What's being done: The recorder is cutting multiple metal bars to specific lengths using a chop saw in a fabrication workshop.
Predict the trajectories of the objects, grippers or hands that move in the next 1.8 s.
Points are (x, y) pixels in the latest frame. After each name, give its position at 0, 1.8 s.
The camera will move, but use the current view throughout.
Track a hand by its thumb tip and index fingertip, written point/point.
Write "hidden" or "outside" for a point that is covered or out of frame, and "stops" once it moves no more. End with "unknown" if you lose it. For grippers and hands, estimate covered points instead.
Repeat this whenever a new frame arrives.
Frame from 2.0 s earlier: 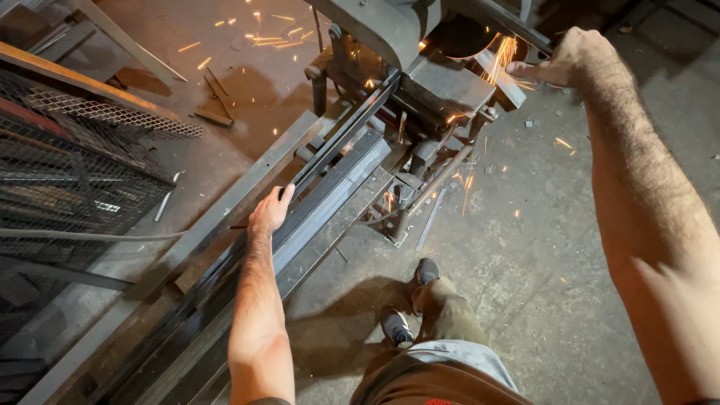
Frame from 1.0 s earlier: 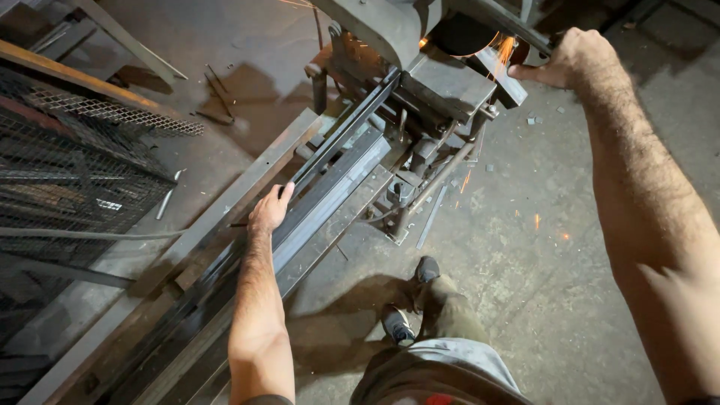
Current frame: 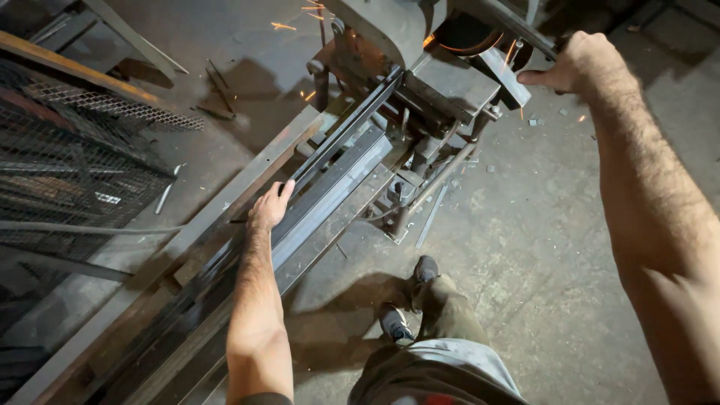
long steel channel bar: (257, 223) (260, 240)
left hand: (291, 183)/(281, 185) (263, 242)/(252, 232)

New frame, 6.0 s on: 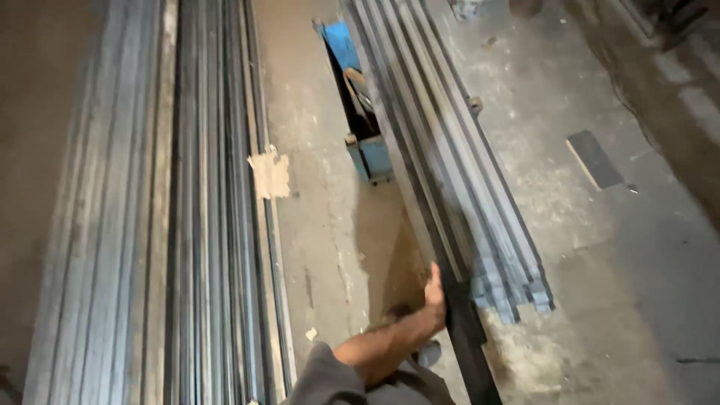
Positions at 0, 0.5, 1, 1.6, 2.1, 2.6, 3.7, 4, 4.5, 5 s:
long steel channel bar: (428, 231) (426, 235) (411, 197) (408, 185) (425, 186) (419, 175) hidden hidden hidden hidden
long steel channel bar: hidden hidden hidden hidden hidden hidden (710, 97) outside outside outside
left hand: (434, 261)/(450, 269) (422, 246)/(448, 260) (387, 139)/(404, 147) (389, 209)/(390, 213) (358, 241)/(354, 242) (368, 227)/(363, 225) (560, 184)/(564, 174) outside outside outside

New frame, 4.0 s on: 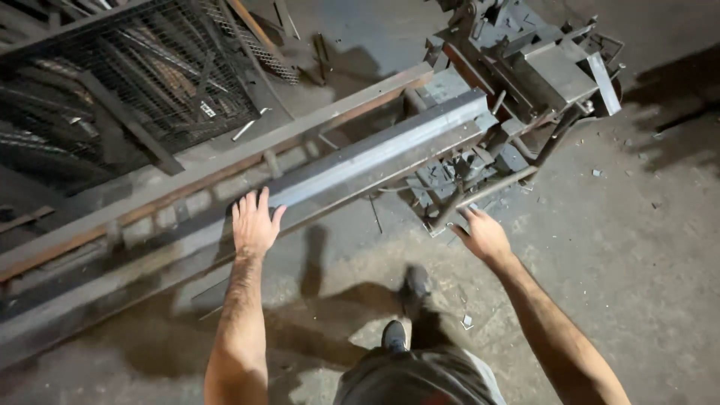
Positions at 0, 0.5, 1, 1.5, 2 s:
long steel channel bar: (253, 211) (285, 185) (322, 166) (360, 146) (374, 150)
left hand: (282, 207)/(264, 189) (264, 184)/(258, 180) (288, 175)/(283, 173) (335, 151)/(328, 153) (353, 154)/(344, 156)
right hand: (451, 228)/(459, 213) (358, 152)/(365, 134) (401, 123)/(399, 123) (448, 98)/(446, 92) (456, 103)/(452, 99)

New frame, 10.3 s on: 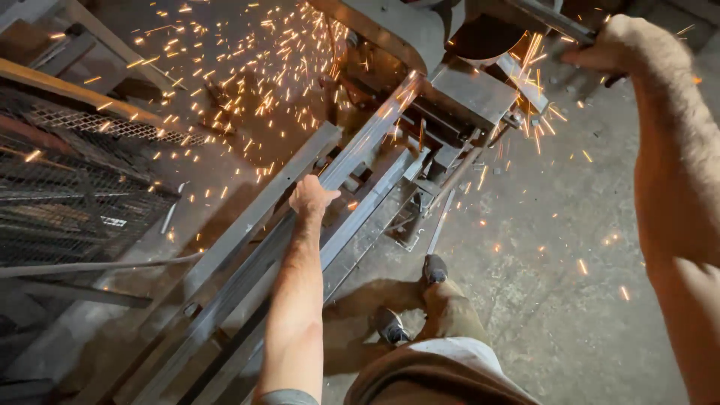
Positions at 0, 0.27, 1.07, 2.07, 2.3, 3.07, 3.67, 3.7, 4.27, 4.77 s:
right hand: (570, 66)/(596, 45) (559, 65)/(585, 50) (559, 70)/(587, 49) (561, 75)/(592, 61) (552, 78)/(598, 66) (550, 88)/(583, 74) (551, 83)/(584, 75) (551, 82)/(583, 75) (549, 82)/(585, 74) (550, 84)/(592, 72)

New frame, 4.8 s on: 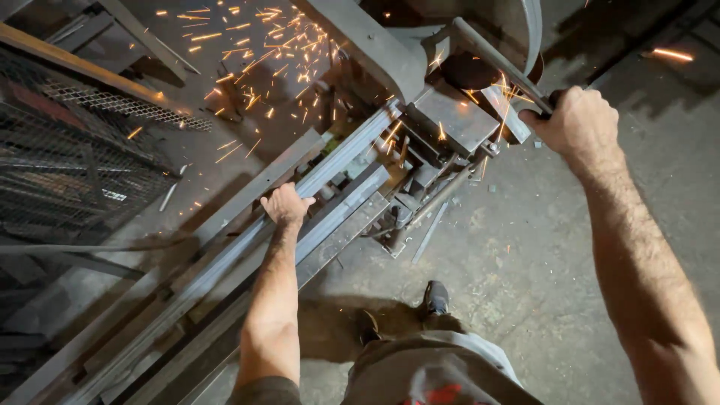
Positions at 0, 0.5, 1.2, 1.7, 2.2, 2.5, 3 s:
chop saw head with handle: (428, 47) (402, 40) (354, 26) (354, 26) hidden hidden hidden
long steel channel bar: (259, 230) (254, 234) (262, 270) (245, 273) (274, 378) (281, 372) (424, 295)
left hand: (314, 201)/(295, 187) (308, 210)/(286, 188) (197, 338)/(168, 325) (154, 370)/(139, 375) outside (257, 394)/outside outside/(357, 386)

